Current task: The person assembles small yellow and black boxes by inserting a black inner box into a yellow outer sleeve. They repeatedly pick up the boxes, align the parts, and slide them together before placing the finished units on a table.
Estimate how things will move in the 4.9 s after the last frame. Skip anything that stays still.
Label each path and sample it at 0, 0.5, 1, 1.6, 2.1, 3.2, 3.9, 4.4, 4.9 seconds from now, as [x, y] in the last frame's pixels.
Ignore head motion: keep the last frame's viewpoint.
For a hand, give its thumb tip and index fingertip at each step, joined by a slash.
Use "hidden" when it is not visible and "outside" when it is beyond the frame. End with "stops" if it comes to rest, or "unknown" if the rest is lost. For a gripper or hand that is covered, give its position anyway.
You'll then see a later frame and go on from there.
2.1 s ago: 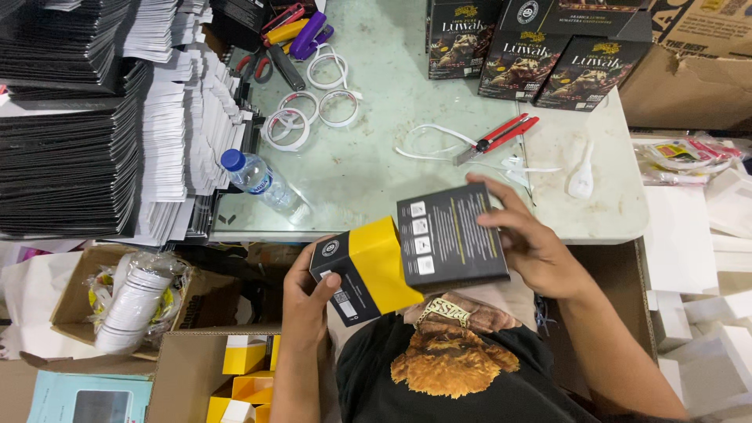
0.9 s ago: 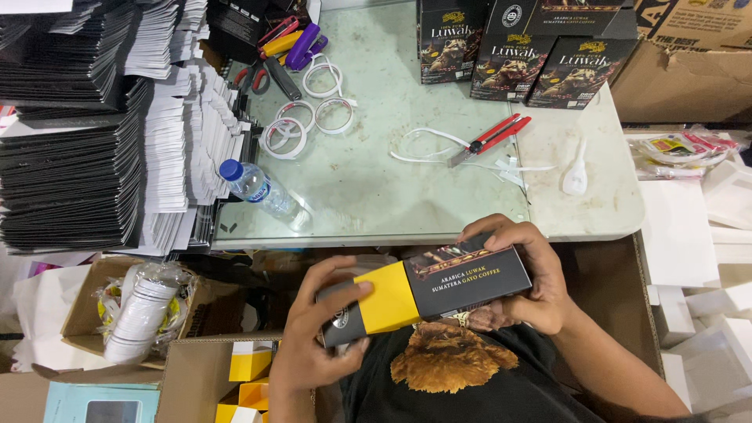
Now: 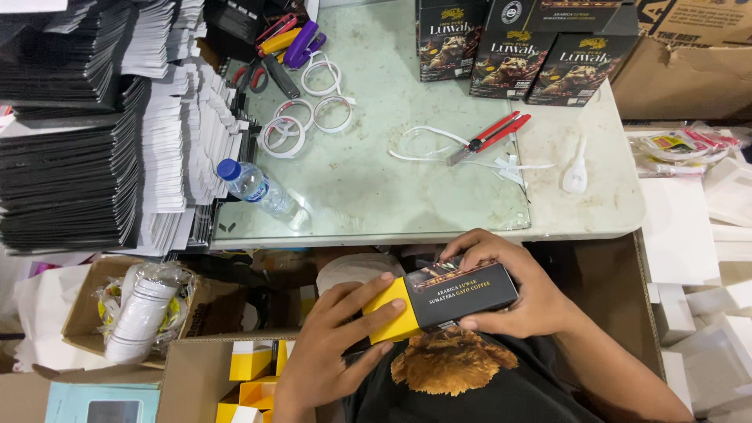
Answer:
yellow and black box base: [374, 314] [377, 317] [382, 319] [368, 315] [363, 290] [358, 317] hidden hidden hidden
black printed coffee box sleeve: [459, 291] [458, 295] [458, 295] [453, 288] [448, 269] [431, 282] hidden hidden hidden
left hand: [389, 339]/[399, 302] [389, 342]/[407, 310] [408, 336]/[406, 300] [357, 350]/[325, 286] [367, 295]/[326, 248] [392, 329]/[316, 274] [375, 228]/[352, 198] [372, 226]/[353, 199] [370, 235]/[346, 204]
right hand: [465, 322]/[461, 270] [465, 321]/[456, 271] [464, 316]/[452, 272] [458, 304]/[450, 260] [454, 274]/[447, 217] [495, 284]/[429, 227] unknown

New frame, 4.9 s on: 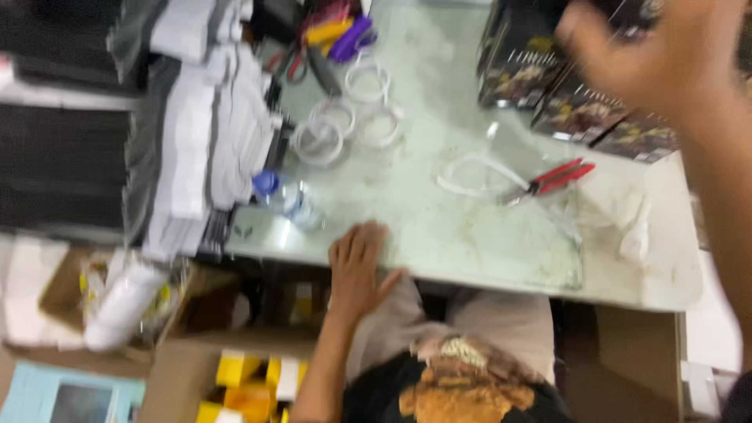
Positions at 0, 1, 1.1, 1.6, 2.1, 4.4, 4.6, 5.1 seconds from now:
second yellow and black box base: hidden hidden hidden hidden hidden [412, 315] [402, 304] [351, 274]
second black printed coffee box sleeve: hidden hidden hidden hidden hidden hidden outside [453, 119]
left hand: [405, 267]/[385, 229] [282, 358]/[279, 365] [278, 348]/[270, 346] [287, 341]/[272, 354] [259, 397]/[265, 405] [364, 289]/[383, 265] [348, 335]/[366, 311] [340, 303]/[337, 285]
right hand: [540, 61]/[546, 34] [483, 258]/[483, 252] [484, 257]/[483, 253] stops

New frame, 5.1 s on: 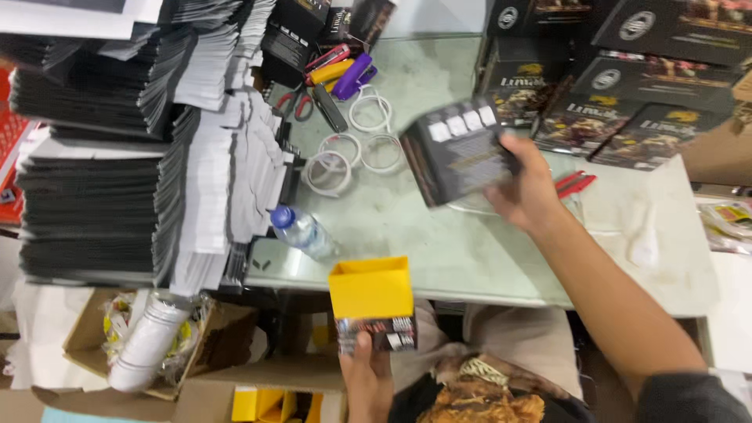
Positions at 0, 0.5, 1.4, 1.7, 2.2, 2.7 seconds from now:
second yellow and black box base: [372, 304] [391, 302] [429, 336] [430, 357] [447, 398] [452, 411]
second black printed coffee box sleeve: [458, 150] [541, 256] [544, 316] [528, 336] [554, 358] [568, 391]
left hand: [365, 335]/[359, 316] [380, 333]/[372, 309] [416, 362]/[391, 309] [438, 402]/[389, 320] outside/[438, 383] outside/[454, 407]
right hand: [499, 142]/[483, 142] [571, 290]/[557, 251] [595, 362]/[606, 315] [557, 374]/[570, 282] [597, 391]/[584, 314] [609, 411]/[572, 346]

